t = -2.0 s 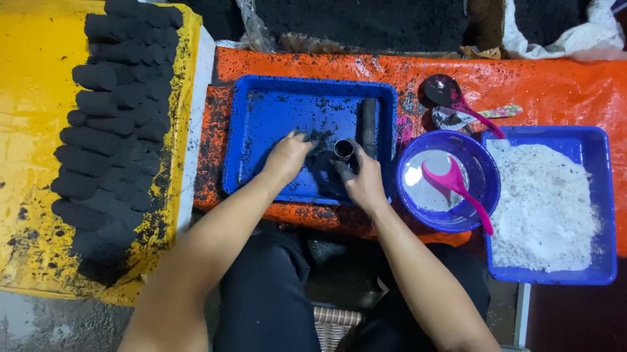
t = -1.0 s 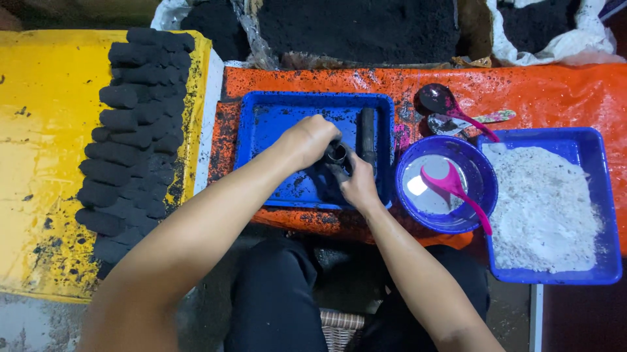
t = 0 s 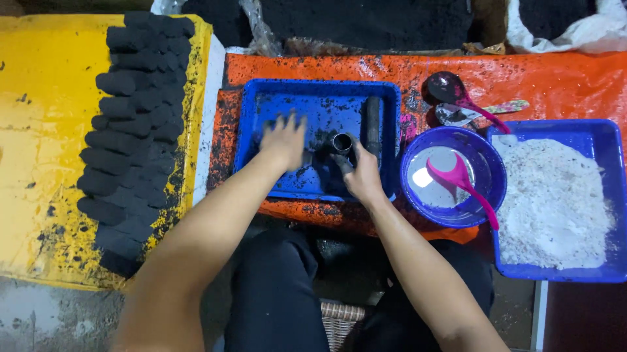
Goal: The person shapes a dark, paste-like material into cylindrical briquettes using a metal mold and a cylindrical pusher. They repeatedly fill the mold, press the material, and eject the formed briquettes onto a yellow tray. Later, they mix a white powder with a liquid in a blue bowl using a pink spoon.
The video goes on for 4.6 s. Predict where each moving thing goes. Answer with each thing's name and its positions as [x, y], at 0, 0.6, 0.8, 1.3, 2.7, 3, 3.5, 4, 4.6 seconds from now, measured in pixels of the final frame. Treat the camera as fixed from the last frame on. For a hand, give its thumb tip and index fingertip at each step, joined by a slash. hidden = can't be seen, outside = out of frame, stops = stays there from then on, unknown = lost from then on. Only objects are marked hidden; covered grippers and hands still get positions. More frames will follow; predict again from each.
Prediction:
left hand: [310, 156]/[305, 118] [331, 138]/[323, 105] [332, 134]/[325, 101] [314, 164]/[305, 118] [314, 136]/[317, 137] [329, 142]/[336, 138] [334, 141]/[349, 143] [326, 147]/[328, 107] [319, 168]/[328, 142]

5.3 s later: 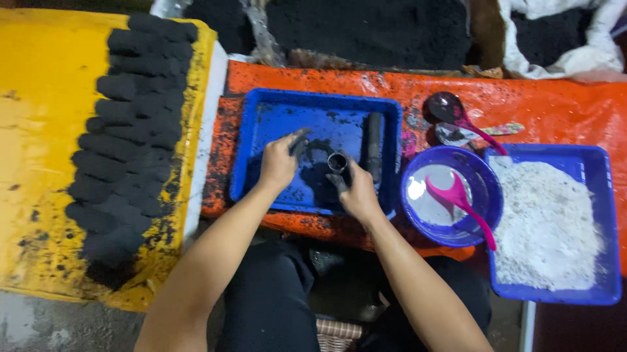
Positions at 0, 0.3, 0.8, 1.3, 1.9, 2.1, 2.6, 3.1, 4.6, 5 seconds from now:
metal tube mold: [337, 165] [298, 165] [271, 161] [270, 163] [270, 165] [270, 165] [267, 173] [267, 167] stops
left hand: [304, 147]/[308, 137] [280, 161]/[280, 158] [284, 169]/[275, 150] [285, 172]/[273, 151] [282, 174]/[271, 155] [280, 173]/[270, 156] [269, 177]/[273, 168] [276, 174]/[270, 161] [283, 172]/[274, 160] [283, 172]/[273, 160]
right hand: [329, 171]/[334, 157] [289, 177]/[297, 157] [320, 180]/[325, 165] [302, 170]/[290, 147] [329, 170]/[318, 162] [316, 154]/[309, 148] [275, 173]/[263, 173] [326, 153]/[324, 135] [315, 192]/[326, 152] [314, 182]/[287, 161]

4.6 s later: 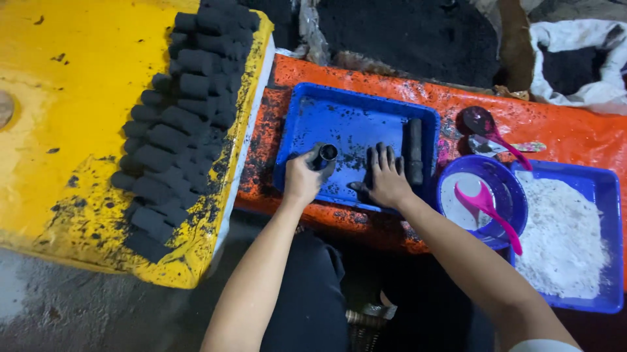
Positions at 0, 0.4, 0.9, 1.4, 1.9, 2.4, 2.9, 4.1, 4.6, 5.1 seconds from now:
metal tube mold: [326, 155] [326, 155] [326, 154] [324, 155] [322, 160] [322, 155] [318, 157] [371, 158] [369, 159] [362, 162]
left hand: [338, 162]/[328, 150] [339, 162]/[328, 150] [339, 165]/[327, 148] [335, 164]/[327, 148] [316, 168]/[323, 161] [330, 170]/[326, 154] [327, 165]/[330, 154] [376, 167]/[372, 155] [374, 169]/[371, 156] [375, 172]/[369, 164]
right hand: [359, 186]/[372, 149] [354, 177]/[332, 154] [380, 185]/[372, 177] [348, 144]/[341, 135] [337, 156]/[327, 149] [323, 155]/[323, 143] [332, 143]/[333, 140] [409, 172]/[411, 171] [415, 164]/[430, 148] [415, 155]/[425, 124]

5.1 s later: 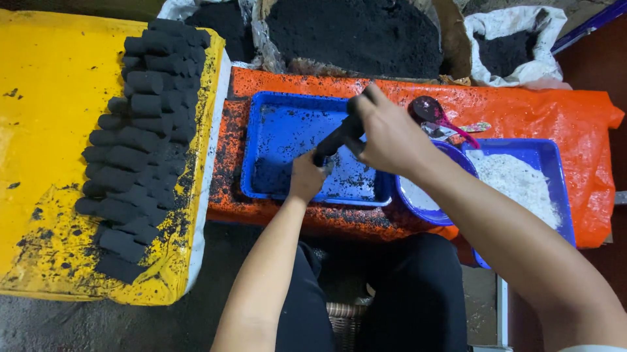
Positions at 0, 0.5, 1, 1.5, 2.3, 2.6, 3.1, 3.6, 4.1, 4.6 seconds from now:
metal tube mold: [320, 157] [320, 157] [325, 140] [325, 136] [322, 137] [322, 136] [322, 150] [321, 143] [324, 143] [324, 148]
dark cylindrical pusher rod: [343, 133] [337, 137] [332, 122] [350, 111] [344, 100] [345, 101] [341, 110] stops
left hand: [333, 165]/[327, 158] [333, 165]/[326, 156] [340, 141]/[331, 129] [343, 141]/[344, 143] [347, 141]/[346, 143] [346, 143]/[345, 143] [333, 145]/[332, 144] [336, 146]/[335, 145] [345, 146]/[343, 144] [349, 167]/[346, 163]
right hand: [352, 141]/[357, 112] [344, 143]/[350, 122] [327, 121]/[339, 117] [331, 105]/[335, 123] [327, 112]/[329, 123] [328, 109]/[330, 121] [319, 116]/[320, 124] [323, 123]/[321, 131] [327, 119]/[329, 129] [320, 121]/[323, 129]

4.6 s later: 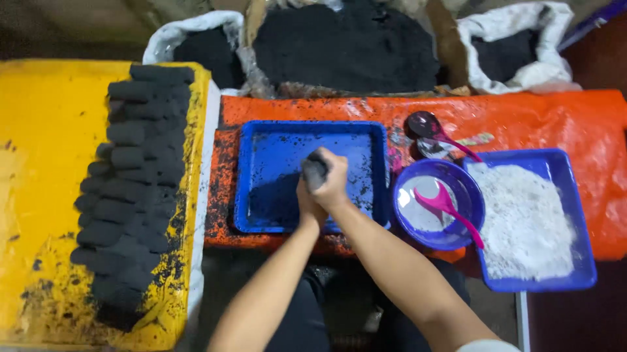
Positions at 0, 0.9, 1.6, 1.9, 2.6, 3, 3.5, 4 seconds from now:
left hand: [343, 193]/[341, 189] [319, 189]/[321, 192] [334, 192]/[335, 192] [337, 194]/[336, 194] [338, 198]/[337, 195] [349, 208]/[347, 204] [328, 189]/[327, 185] [340, 192]/[340, 188]

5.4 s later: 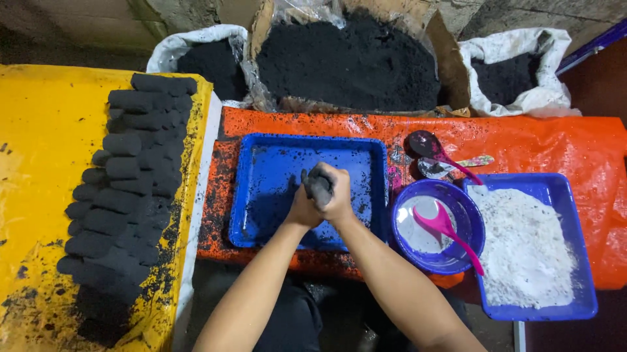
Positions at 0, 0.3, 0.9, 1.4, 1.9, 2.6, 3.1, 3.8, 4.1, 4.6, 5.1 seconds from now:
left hand: [329, 192]/[330, 191] [326, 187]/[329, 186] [314, 179]/[319, 179] [316, 172]/[323, 172] [312, 171]/[320, 171] [298, 166]/[308, 166] [321, 191]/[325, 190] [329, 204]/[330, 203] [337, 205]/[338, 204] stops

